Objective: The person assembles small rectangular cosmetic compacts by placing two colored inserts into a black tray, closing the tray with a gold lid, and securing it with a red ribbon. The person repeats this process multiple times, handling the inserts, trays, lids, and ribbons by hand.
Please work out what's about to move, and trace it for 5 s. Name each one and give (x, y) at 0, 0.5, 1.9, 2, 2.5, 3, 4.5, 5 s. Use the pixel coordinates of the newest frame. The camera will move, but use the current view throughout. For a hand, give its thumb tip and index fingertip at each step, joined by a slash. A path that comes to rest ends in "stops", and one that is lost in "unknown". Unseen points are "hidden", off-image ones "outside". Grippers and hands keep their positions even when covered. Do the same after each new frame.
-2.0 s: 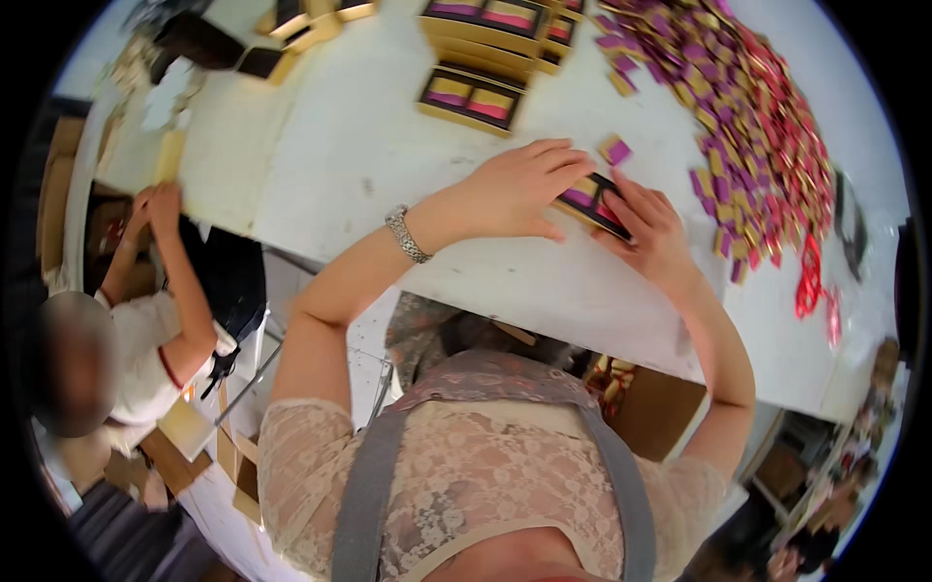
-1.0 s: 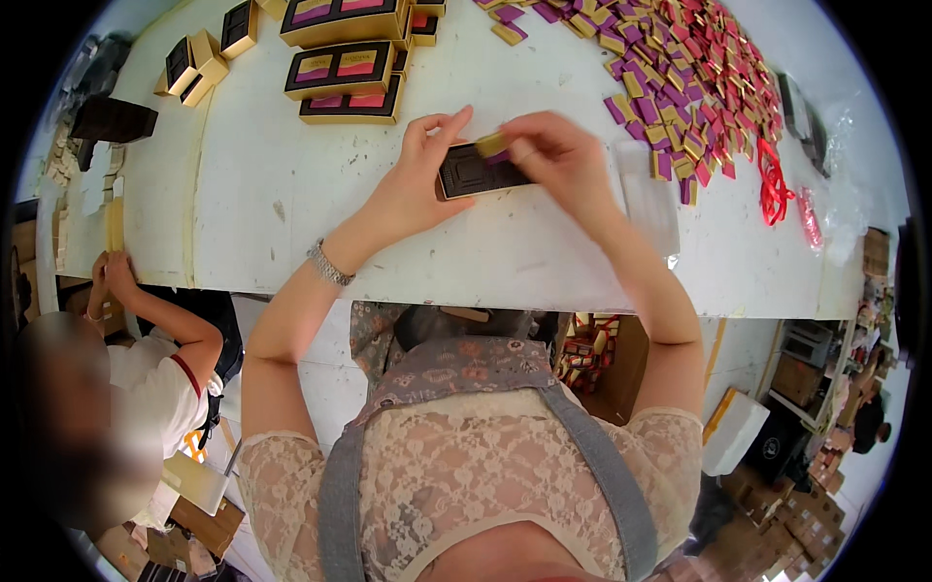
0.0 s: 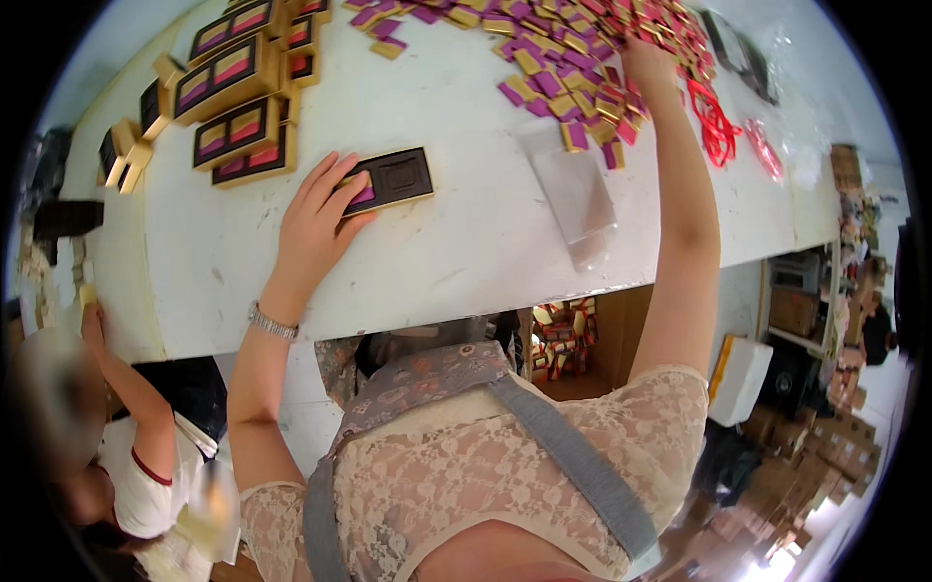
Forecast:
black and gold tray: (383, 182) (374, 189) (308, 227) (219, 154) (225, 99) stops
black and gold tray: (112, 156) (112, 156) (112, 156) (112, 156) (118, 190) (375, 205) (393, 181) (392, 187)
purple and gold insert: (360, 188) (353, 198) (282, 241) (195, 160) (200, 106) stops
pink and gold insert: hidden (391, 169) (317, 221) (227, 151) (235, 92) stops
purple and gold insert: hidden hidden hidden hidden hidden (461, 127) (367, 191) (368, 196)
pink and gold insert: hidden hidden hidden hidden hidden hidden (630, 115) (419, 166)
left hand: (367, 215)/(363, 177) (369, 222)/(357, 188) (164, 154)/(154, 140) (120, 137)/(94, 136) (147, 188)/(127, 173) (361, 243)/(382, 200) (379, 216)/(387, 173) (384, 222)/(390, 178)
right hand: (626, 52)/(629, 52) (406, 178)/(414, 149) (350, 222)/(315, 188) (270, 177)/(242, 145) (350, 51)/(367, 28) (470, 106)/(449, 94) (624, 120)/(633, 107) (429, 168)/(448, 169)

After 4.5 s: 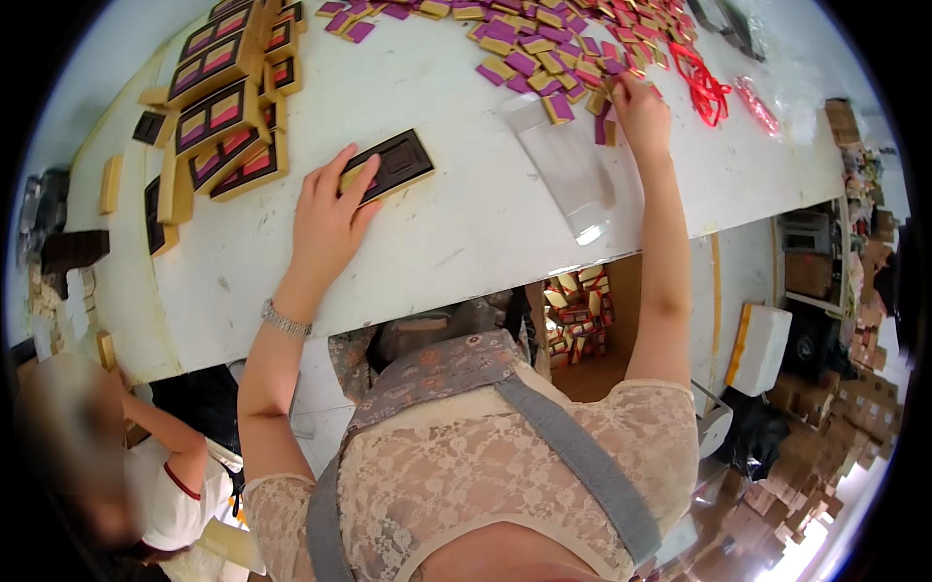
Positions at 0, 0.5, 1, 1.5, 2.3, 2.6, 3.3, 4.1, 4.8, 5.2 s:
black and gold tray: (386, 169) (374, 178) (364, 180) (209, 170) (219, 137) stops
black and gold tray: (175, 186) (175, 186) (175, 186) (170, 214) (394, 170) (389, 180) (390, 166) (371, 167) (217, 162) (231, 142)
black and gold tray: (157, 217) (157, 217) (157, 217) (157, 217) (157, 217) (157, 217) (157, 217) (157, 217) (231, 263) (301, 229)
purple and gold insert: (361, 180) (362, 185) (357, 185) (201, 171) (212, 148) stops
pink and gold insert: (617, 84) (409, 152) (394, 169) (335, 151) (245, 131) stops
purple and gold insert: hidden hidden hidden hidden (390, 152) (382, 158) (367, 172) (348, 176) (195, 168) (202, 161)
pink and gold insert: hidden hidden hidden hidden hidden hidden hidden hidden (226, 157) (231, 139)
left hand: (376, 205)/(379, 161) (381, 210)/(383, 166) (381, 213)/(382, 168) (182, 244)/(161, 237) (382, 207)/(350, 144) (382, 210)/(384, 157) (380, 200)/(382, 157) (359, 203)/(360, 157) (266, 272)/(222, 239) (256, 173)/(202, 140)
right hand: (611, 90)/(619, 76) (420, 153)/(438, 151) (422, 185)/(393, 166) (246, 178)/(230, 161) (413, 161)/(397, 151) (407, 220)/(386, 187) (558, 64)/(559, 49) (411, 197)/(375, 167) (251, 177)/(229, 151) (255, 156)/(238, 133)

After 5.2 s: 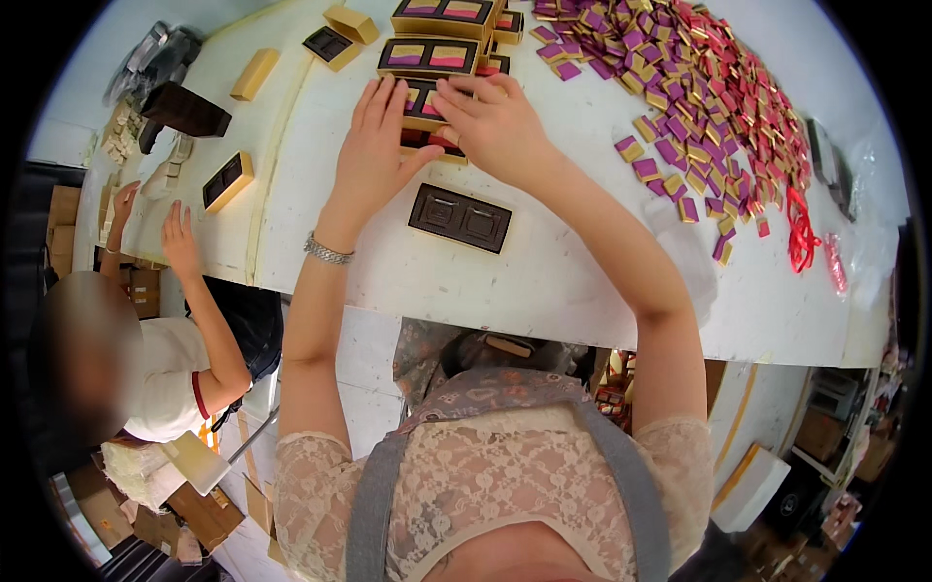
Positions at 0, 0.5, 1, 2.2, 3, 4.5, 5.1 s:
black and gold tray: (460, 218) (458, 240) (545, 220) (553, 206) (546, 209) (408, 91) (408, 91)
black and gold tray: (332, 47) (332, 47) (332, 47) (332, 47) (332, 47) (493, 222) (559, 226)
pink and gold insert: (435, 105) (454, 92) (454, 92) (454, 92) (454, 92) hidden hidden
purple and gold insert: hidden hidden (597, 171) (533, 202) (528, 205) (382, 86) (382, 86)
pink and gold insert: hidden hidden hidden hidden (563, 210) (425, 86) (425, 86)
left hand: (438, 147)/(400, 88) (470, 258)/(465, 199) (521, 253)/(531, 200) (526, 233)/(549, 194) (521, 234)/(543, 196) (498, 259)/(527, 225) (529, 247)/(527, 166)
right hand: (445, 131)/(440, 102) (596, 134)/(591, 118) (599, 174)/(607, 166) (732, 171)/(736, 170) (573, 234)/(571, 214) (633, 169)/(632, 160) (540, 261)/(541, 216)

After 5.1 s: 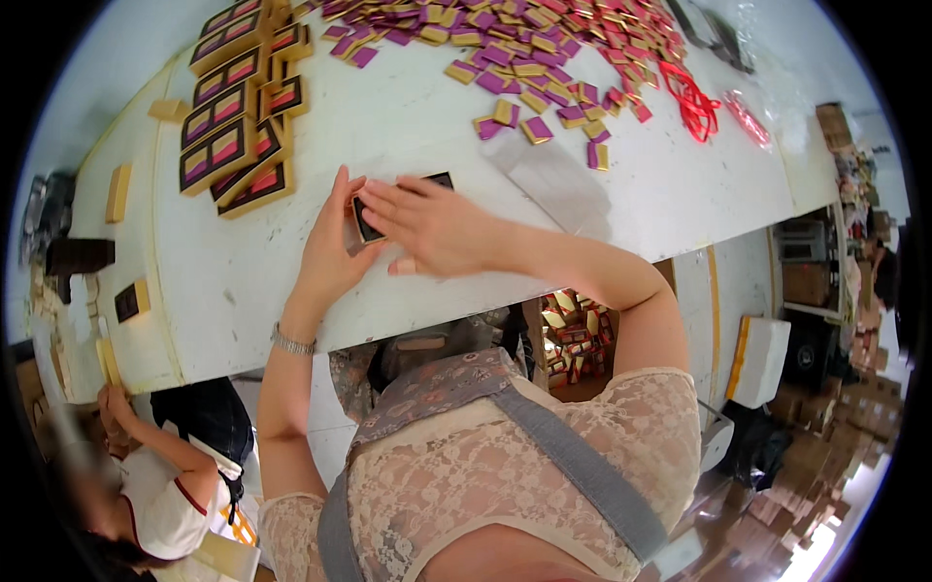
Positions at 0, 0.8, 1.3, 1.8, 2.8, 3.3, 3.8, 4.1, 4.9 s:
black and gold tray: (403, 208) (409, 204) (398, 199) (395, 201) (247, 232) (207, 106) stops
black and gold tray: (118, 192) (118, 192) (118, 192) (118, 192) (120, 183) (165, 212) (368, 212) (374, 215) (393, 221)
purple and gold insert: hidden hidden (373, 207) (370, 208) (222, 243) (186, 104) stops
pink and gold insert: hidden hidden hidden (580, 72) (250, 220) (209, 105) (216, 96) stops
left hand: (383, 242)/(344, 168) (386, 239)/(353, 166) (383, 239)/(389, 200) (377, 239)/(384, 198) (130, 181)/(107, 183) (167, 221)/(153, 214) (354, 195)/(356, 170) (374, 249)/(363, 180) (374, 243)/(357, 177)
right hand: (396, 251)/(375, 209) (397, 249)/(380, 208) (592, 78)/(593, 77) (576, 80)/(580, 64) (279, 254)/(258, 221) (222, 117)/(221, 88) (486, 88)/(484, 77) (446, 122)/(422, 126) (387, 291)/(367, 228)

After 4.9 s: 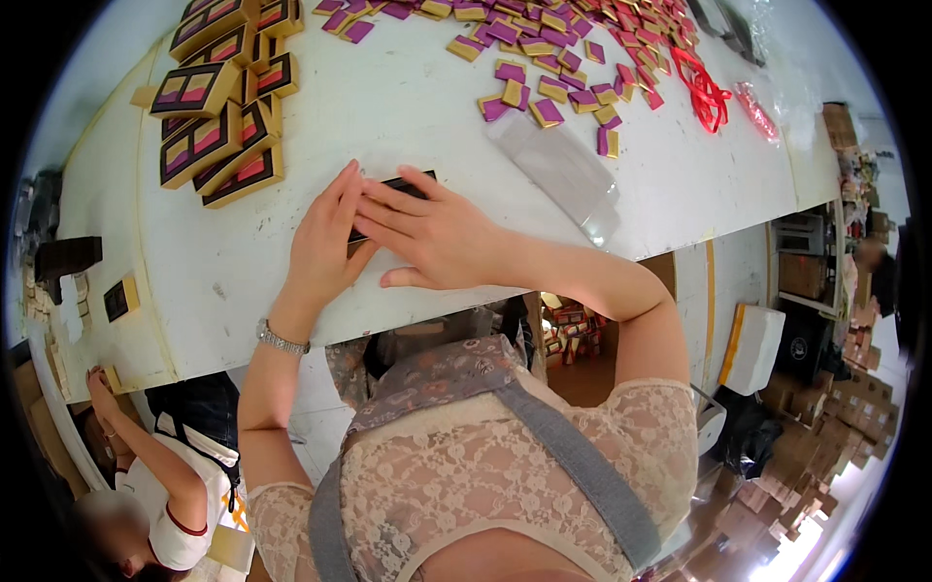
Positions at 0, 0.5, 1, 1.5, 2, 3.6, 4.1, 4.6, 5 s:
black and gold tray: (390, 208) (389, 190) (352, 205) (332, 210) (240, 245) hidden hidden hidden hidden
black and gold tray: (144, 97) (144, 97) (144, 97) (158, 99) (171, 101) (396, 208) (380, 191) stops
purple and gold insert: hidden (361, 200) (362, 202) (364, 203) (292, 254) hidden hidden hidden hidden
pink and gold insert: hidden hidden (402, 178) (395, 188) (333, 233) hidden hidden hidden hidden
purple and gold insert: hidden hidden hidden hidden hidden (367, 225) (355, 201) stops
pink and gold insert: hidden hidden hidden hidden hidden hidden (621, 52) (400, 193) (401, 185)
left hand: (370, 232)/(352, 163) (379, 227)/(381, 180) (378, 231)/(372, 181) (368, 233)/(365, 189) (164, 104)/(166, 92) (378, 240)/(373, 181) (366, 231)/(364, 184) (376, 231)/(374, 181) (333, 235)/(333, 199)
right hand: (385, 284)/(362, 218) (623, 66)/(636, 59) (407, 191)/(433, 190) (421, 215)/(397, 175) (358, 265)/(317, 226) (398, 262)/(389, 243) (618, 56)/(614, 45) (418, 204)/(399, 183) (416, 198)/(392, 182)

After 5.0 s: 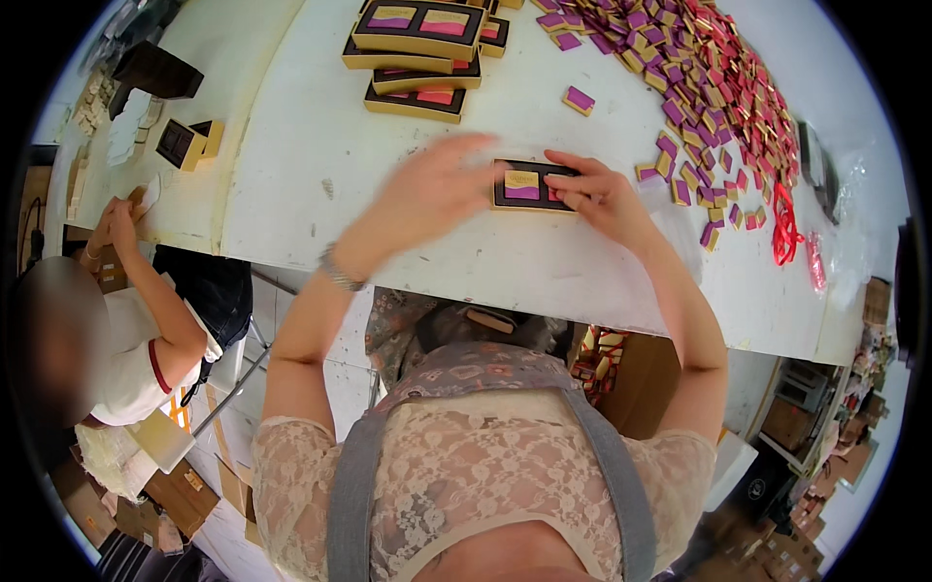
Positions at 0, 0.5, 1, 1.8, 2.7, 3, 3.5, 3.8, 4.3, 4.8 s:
black and gold tray: (539, 186) (420, 136) stops
black and gold tray: (181, 144) (243, 158) (523, 228) (553, 200) (540, 212) (528, 214) (494, 214) (402, 103) stops
black and gold tray: (208, 137) (208, 137) (208, 137) (208, 137) (208, 137) (208, 137) (214, 99) (253, 167) (577, 203) (544, 230)
purple and gold insert: (521, 185) (397, 132) stops
pink and gold insert: (562, 189) (440, 136) stops
purple and gold insert: (578, 100) (578, 100) (550, 199) (527, 196) (517, 211) (505, 214) (471, 208) (378, 101) stops
pink and gold insert: hidden hidden hidden hidden (543, 158) (552, 211) (521, 217) (420, 102) stops
purple and gold insert: hidden hidden hidden hidden hidden hidden hidden (649, 171) (646, 143) (600, 168)
left hand: (478, 199)/(503, 167) (255, 184)/(243, 157) (499, 264)/(514, 217) (518, 225)/(544, 186) (514, 242)/(537, 198) (504, 246)/(525, 200) (217, 104)/(196, 91) (251, 195)/(240, 157) (524, 230)/(560, 165) (490, 251)/(529, 194)
right hand: (560, 206)/(546, 182) (448, 157)/(441, 131) (558, 195)/(546, 180) (737, 174)/(743, 183) (558, 165)/(543, 143) (560, 231)/(552, 212) (513, 253)/(515, 226) (427, 145)/(428, 125) (650, 146)/(648, 126) (590, 165)/(601, 159)

